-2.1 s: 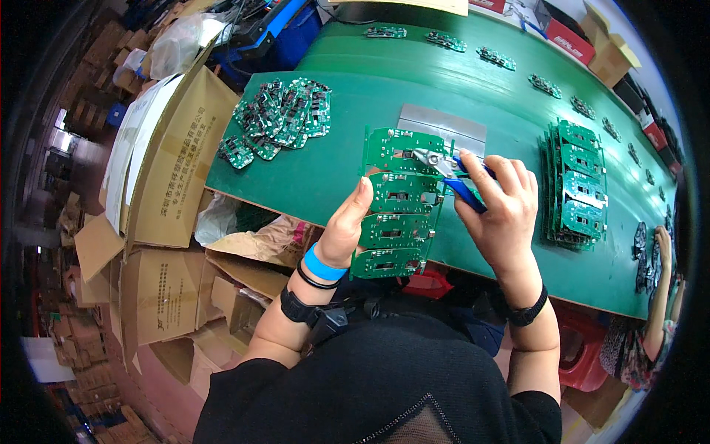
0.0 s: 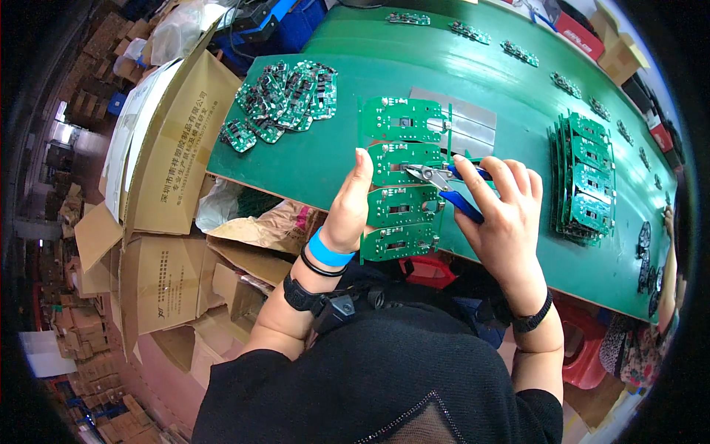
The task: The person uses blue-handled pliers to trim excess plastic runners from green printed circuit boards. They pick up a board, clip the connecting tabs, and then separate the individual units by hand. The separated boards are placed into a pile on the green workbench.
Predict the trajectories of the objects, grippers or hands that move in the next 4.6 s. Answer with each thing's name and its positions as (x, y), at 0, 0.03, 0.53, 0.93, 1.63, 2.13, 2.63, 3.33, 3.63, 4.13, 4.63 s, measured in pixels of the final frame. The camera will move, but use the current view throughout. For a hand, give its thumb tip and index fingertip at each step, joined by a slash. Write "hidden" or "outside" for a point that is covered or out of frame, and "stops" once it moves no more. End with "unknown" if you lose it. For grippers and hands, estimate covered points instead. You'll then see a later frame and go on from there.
blue-handled pliers: (446, 184) (445, 184) (476, 175) (462, 181) (433, 206) (432, 204) (460, 179) (430, 222) (422, 217) (416, 212) (411, 209)
green four-board circuit panel: (404, 180) (403, 180) (386, 184) (382, 184) (390, 167) (389, 164) (375, 180) (374, 146) (375, 144) (369, 140) (364, 138)
left hand: (354, 145)/(414, 149) (355, 145)/(415, 148) (332, 145)/(395, 144) (330, 146)/(396, 139) (336, 129)/(400, 129) (333, 128)/(396, 127) (324, 144)/(387, 135) (316, 115)/(378, 107) (322, 109)/(383, 106) (319, 105)/(380, 102) (313, 104)/(374, 103)
right hand: (463, 210)/(459, 160) (463, 209)/(459, 160) (483, 199)/(488, 154) (477, 203)/(480, 161) (453, 233)/(448, 179) (453, 228)/(445, 180) (474, 201)/(475, 161) (452, 248)/(443, 194) (448, 244)/(437, 190) (442, 240)/(429, 187) (438, 236)/(424, 188)

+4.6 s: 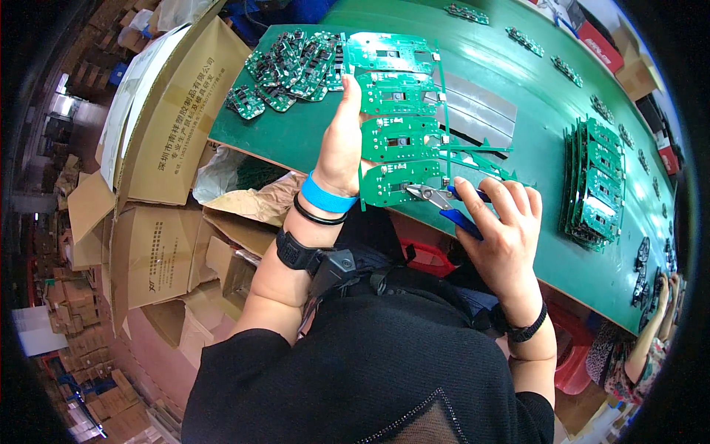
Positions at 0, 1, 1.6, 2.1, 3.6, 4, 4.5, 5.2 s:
blue-handled pliers: (447, 202) (483, 183) (507, 211) stops
green four-board circuit panel: (398, 118) (397, 161) (438, 191) (441, 65) (485, 82) (472, 91) (482, 87) (482, 84)
thin green edge strip: hidden hidden hidden hidden (484, 116) (466, 148) stops
left hand: (344, 75)/(411, 81) (349, 115)/(416, 115) (383, 126)/(460, 149) (454, 62)/(459, 34) (509, 57)/(512, 56) (503, 67)/(503, 67) (483, 72)/(480, 73) (480, 65)/(480, 64)
right hand: (463, 228)/(460, 180) (488, 209)/(505, 163) (478, 197)/(484, 184) (488, 179)/(489, 178) (529, 140)/(532, 137) (521, 177)/(540, 149) (515, 103)/(516, 92) (515, 88)/(517, 74)

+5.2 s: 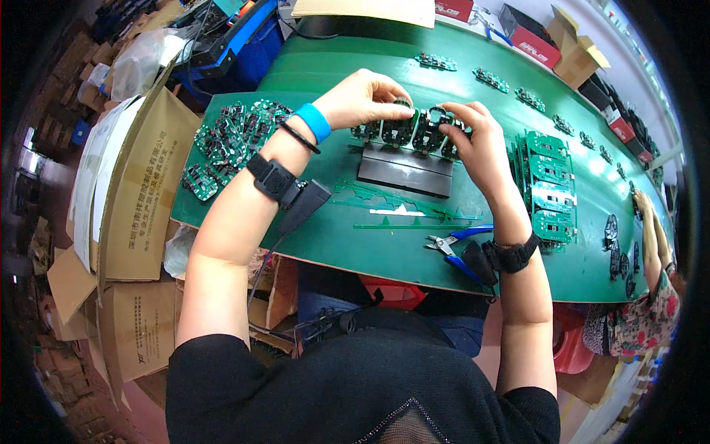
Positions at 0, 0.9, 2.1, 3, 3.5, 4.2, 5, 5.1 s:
green four-board circuit panel: (549, 186) (549, 186) (549, 186) (549, 186) (549, 186) (546, 174) (419, 192) (393, 189)
small green circuit board: hidden (361, 71) (348, 48) stops
small green circuit board: hidden (379, 48) (412, 52) stops
pair of small green circuit boards: hidden (454, 135) (448, 177) (247, 109) (184, 148) (179, 202) (202, 180) (202, 180)
thin green edge strip: hidden (403, 141) (403, 141) (411, 149) (426, 134) (403, 184) hidden hidden
left hand: (406, 113)/(408, 110) (365, 35)/(359, 40) (404, 55)/(410, 61) (256, 122)/(244, 106) (190, 145)/(181, 145) (223, 164)/(202, 181) (381, 177)/(395, 155) (356, 177)/(363, 154)
right hand: (444, 126)/(445, 112) (457, 117)/(461, 108) (453, 167)/(455, 158) (462, 159)/(463, 156) (459, 157)/(459, 151) (529, 203)/(562, 166) (480, 203)/(428, 198) (471, 233)/(450, 198)

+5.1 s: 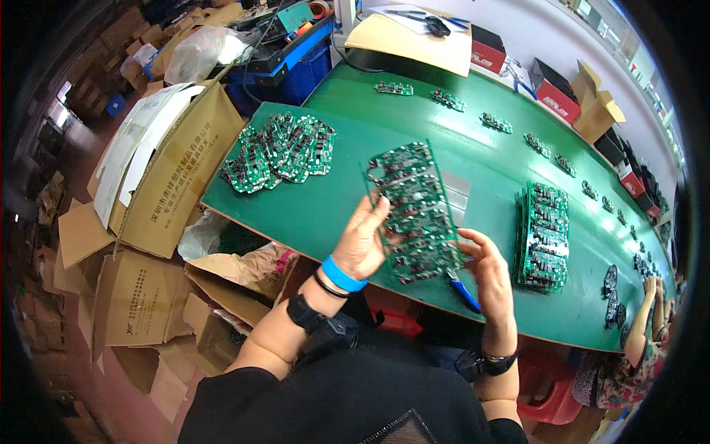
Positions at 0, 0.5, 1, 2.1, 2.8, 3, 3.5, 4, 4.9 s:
blue-handled pliers: (461, 289) (479, 265) (492, 256) (440, 211) stops
green four-board circuit panel: (414, 213) (389, 217) (455, 192) (396, 233) (397, 233) (398, 233) (396, 232) (395, 234) (389, 233)
left hand: (384, 199)/(393, 181) (365, 194)/(385, 185) (419, 216)/(396, 174) (368, 210)/(398, 203) (372, 212)/(397, 194) (371, 213)/(396, 193) (369, 211)/(396, 197) (368, 211)/(395, 197) (365, 214)/(390, 198)
right hand: (476, 260)/(462, 231) (477, 285)/(489, 260) (468, 250)/(489, 226) (452, 233)/(458, 189) (456, 236)/(461, 191) (456, 236)/(462, 192) (452, 237)/(460, 192) (457, 236)/(461, 193) (450, 236)/(456, 197)

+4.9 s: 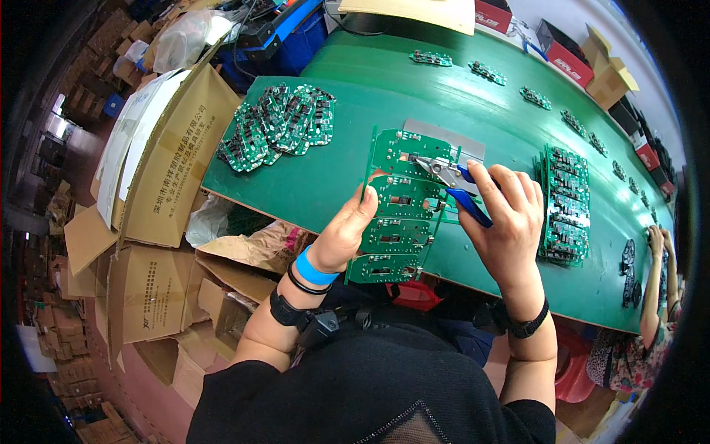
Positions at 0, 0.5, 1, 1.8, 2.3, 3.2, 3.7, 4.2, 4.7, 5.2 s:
blue-handled pliers: (455, 183) (454, 203) (467, 203) (437, 205) (458, 200) (428, 221) (425, 219) (459, 201) (467, 201) (420, 236)
green four-board circuit panel: (399, 206) (372, 202) (384, 192) (394, 194) (372, 198) (388, 178) (386, 177) (370, 188) (377, 176) (374, 160)
left hand: (372, 186)/(400, 167) (331, 170)/(386, 161) (333, 162)/(394, 165) (355, 166)/(392, 154) (328, 162)/(387, 157) (343, 145)/(389, 139) (338, 143)/(388, 142) (322, 155)/(382, 153) (324, 146)/(383, 140) (329, 127)/(379, 126)
right hand: (467, 207)/(473, 165) (461, 224)/(469, 186) (473, 227)/(487, 183) (451, 228)/(455, 183) (465, 221)/(474, 185) (445, 243)/(448, 197) (441, 243)/(441, 195) (464, 221)/(474, 185) (467, 225)/(481, 184) (437, 260)/(436, 211)

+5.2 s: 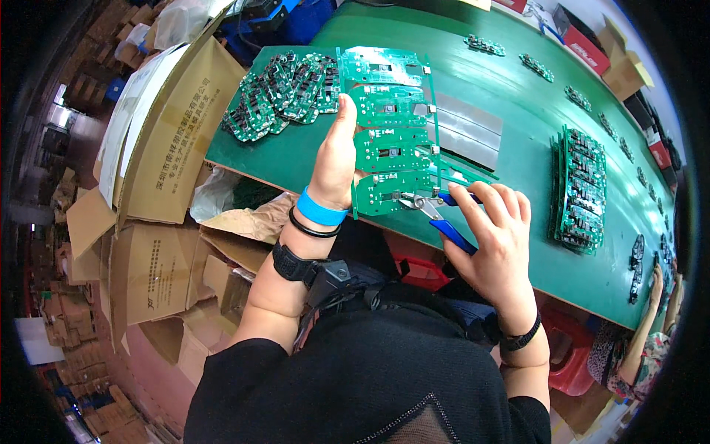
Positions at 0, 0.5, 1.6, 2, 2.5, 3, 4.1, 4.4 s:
blue-handled pliers: (438, 212) (436, 210) (434, 209) (434, 209) (433, 209) (435, 203) (498, 223) (541, 216)
green four-board circuit panel: (390, 130) hidden (387, 126) (386, 126) (385, 126) (385, 129) (408, 186) (431, 208)
right hand: (454, 238)/(456, 187) (453, 237)/(454, 185) (451, 236)/(451, 182) (451, 234)/(449, 182) (450, 238)/(449, 183) (454, 226)/(452, 180) (500, 248)/(515, 210) (470, 198)/(476, 192)

